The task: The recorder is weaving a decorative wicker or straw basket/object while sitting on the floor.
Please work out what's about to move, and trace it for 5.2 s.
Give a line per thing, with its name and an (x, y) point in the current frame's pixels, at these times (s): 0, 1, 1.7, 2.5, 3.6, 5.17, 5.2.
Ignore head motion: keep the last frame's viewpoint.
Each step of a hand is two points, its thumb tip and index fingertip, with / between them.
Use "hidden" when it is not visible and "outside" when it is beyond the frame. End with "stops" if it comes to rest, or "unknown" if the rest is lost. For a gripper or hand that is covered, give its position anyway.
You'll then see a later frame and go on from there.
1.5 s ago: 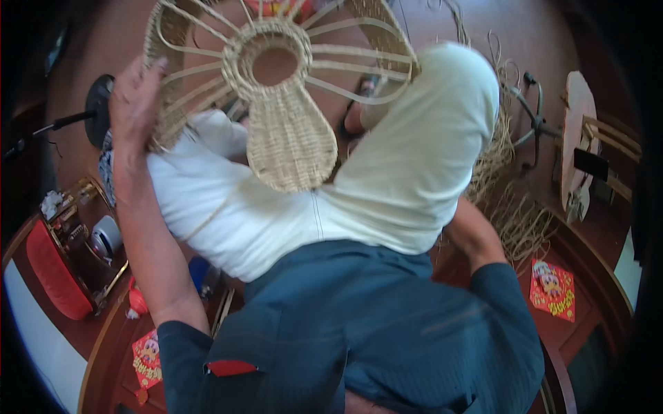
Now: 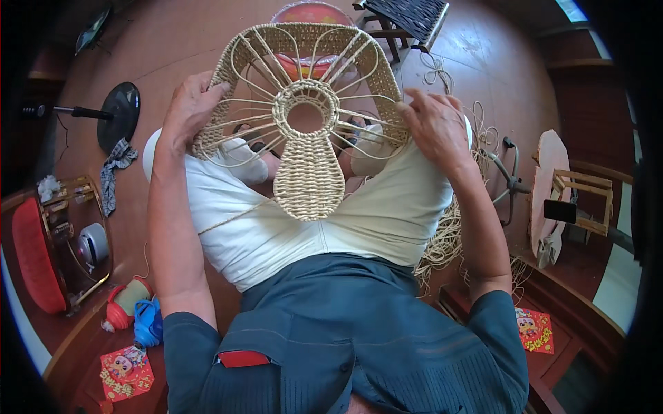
woven straw basket: (307, 114) (347, 93) (351, 81) (353, 80) (355, 68) (344, 87) (340, 85)
blue and white cardboard box: hidden (259, 341) (259, 341) (265, 336) (265, 322) (273, 320) (273, 319)
left hand: (224, 82)/(226, 83) (193, 290)/(198, 292) (257, 332)/(259, 335) (279, 326)/(279, 330) (299, 311)/(290, 302) (304, 318)/(298, 311) (303, 321)/(298, 312)
right hand: (405, 96)/(411, 81) (417, 93)/(419, 81) (423, 83)/(420, 75) (422, 81)/(420, 73) (425, 80)/(422, 72) (420, 94)/(420, 84) (419, 95)/(419, 84)

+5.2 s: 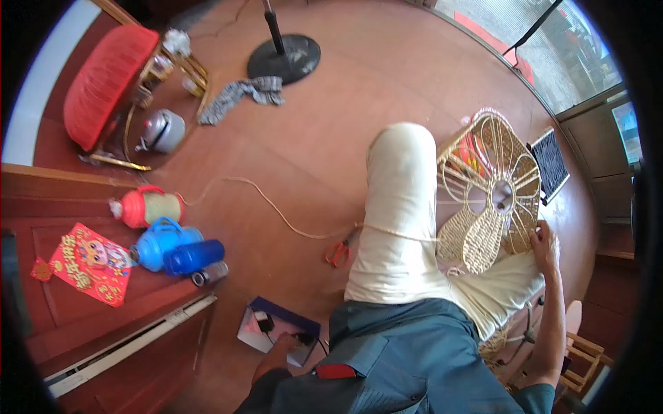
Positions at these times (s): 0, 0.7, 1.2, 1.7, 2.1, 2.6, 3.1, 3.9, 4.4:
woven straw basket: (492, 193) (474, 201) (470, 212) (466, 217) (469, 219) (469, 221) (466, 215) (465, 206) (466, 206)
black pedestal fan: (272, 23) (272, 23) (272, 23) outside outside outside outside outside outside
blue and white cardboard box: (279, 331) (289, 310) stops
left hand: (299, 350)/(297, 339) (285, 100)/(286, 99) (261, 13)/(246, 18) outside outside outside outside outside outside
right hand: (535, 233)/(537, 226) (528, 236)/(530, 227) (527, 242)/(528, 233) (527, 244)/(528, 231) (529, 243)/(529, 230) (531, 242)/(531, 230) (528, 240)/(528, 227) stops

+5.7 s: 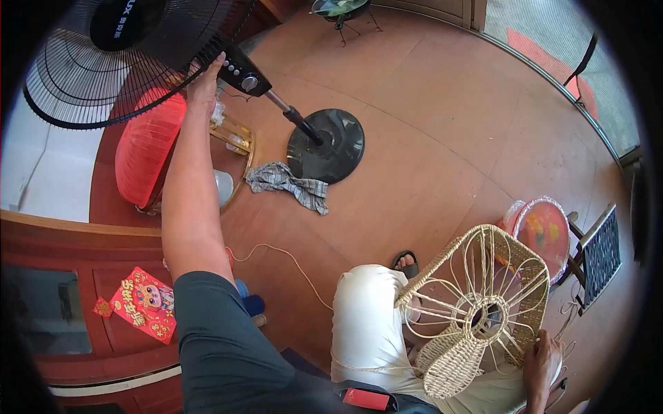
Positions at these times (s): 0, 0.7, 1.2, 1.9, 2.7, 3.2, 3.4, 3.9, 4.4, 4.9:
woven straw basket: (477, 310) (474, 311) (484, 333) (482, 312) (489, 330) (488, 332) (488, 332) (486, 331) (485, 312) (483, 312)
black pedestal fan: (238, 72) (244, 85) stops
long straw weaving cord: (326, 304) (326, 304) (326, 304) (392, 329) (413, 325) (425, 337) (422, 340) (339, 327) (356, 334) (359, 334)
left hand: (222, 54)/(218, 52) (396, 262)/(388, 262) (412, 305)/(407, 295) (411, 362)/(407, 358) (428, 365)/(433, 367) (421, 371)/(435, 365) (418, 374)/(436, 372) (410, 373)/(437, 368) (423, 375)/(441, 369) (429, 374)/(440, 368)
right hand: (534, 350)/(541, 336) (537, 351)/(545, 337) (539, 349)/(547, 336) (545, 336)/(552, 323) (468, 368)/(475, 365) (474, 382)/(476, 376) (473, 383)/(473, 378) (466, 383)/(470, 371) (446, 368)/(446, 353) (447, 359)/(445, 345)

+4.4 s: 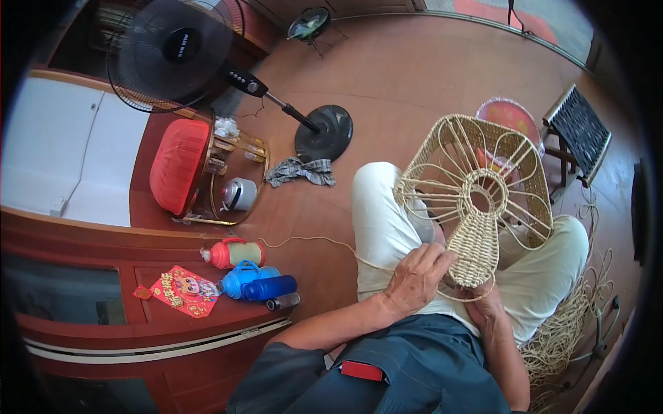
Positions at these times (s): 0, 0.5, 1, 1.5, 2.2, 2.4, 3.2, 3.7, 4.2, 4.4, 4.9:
long straw weaving cord: (378, 267) (379, 267) (373, 273) (376, 213) (389, 226) (390, 225) (397, 227) (398, 226) (391, 229) (391, 224) (388, 225)
left hand: (439, 267)/(453, 254) (444, 265)/(453, 256) (439, 270)/(450, 250) (352, 197)/(355, 188) (440, 261)/(444, 251) (440, 256)/(446, 251) (447, 265)/(456, 262) (447, 264)/(456, 259) (453, 261)/(455, 256) (455, 261)/(459, 257) (448, 259)/(456, 256)
right hand: (466, 270)/(463, 259) (464, 260)/(459, 250) (460, 251)/(447, 247) (473, 250)/(452, 246) (477, 264)/(456, 257) (470, 261)/(454, 251) (464, 267)/(458, 252) (461, 269)/(457, 254) (454, 270)/(451, 255) (451, 271)/(448, 255) (456, 263)/(452, 257)

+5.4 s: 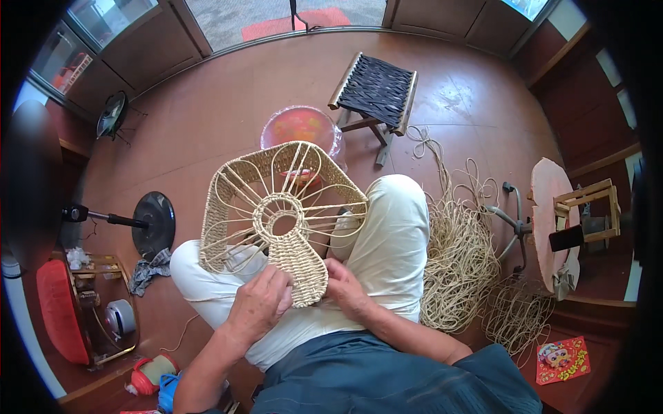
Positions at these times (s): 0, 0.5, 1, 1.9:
left hand: (289, 290)/(288, 283) (285, 289)/(284, 283) (269, 278)/(265, 271) (292, 289)/(293, 281)
right hand: (314, 279)/(311, 267) (312, 287)/(313, 274) (303, 284)/(307, 278) (312, 294)/(317, 287)

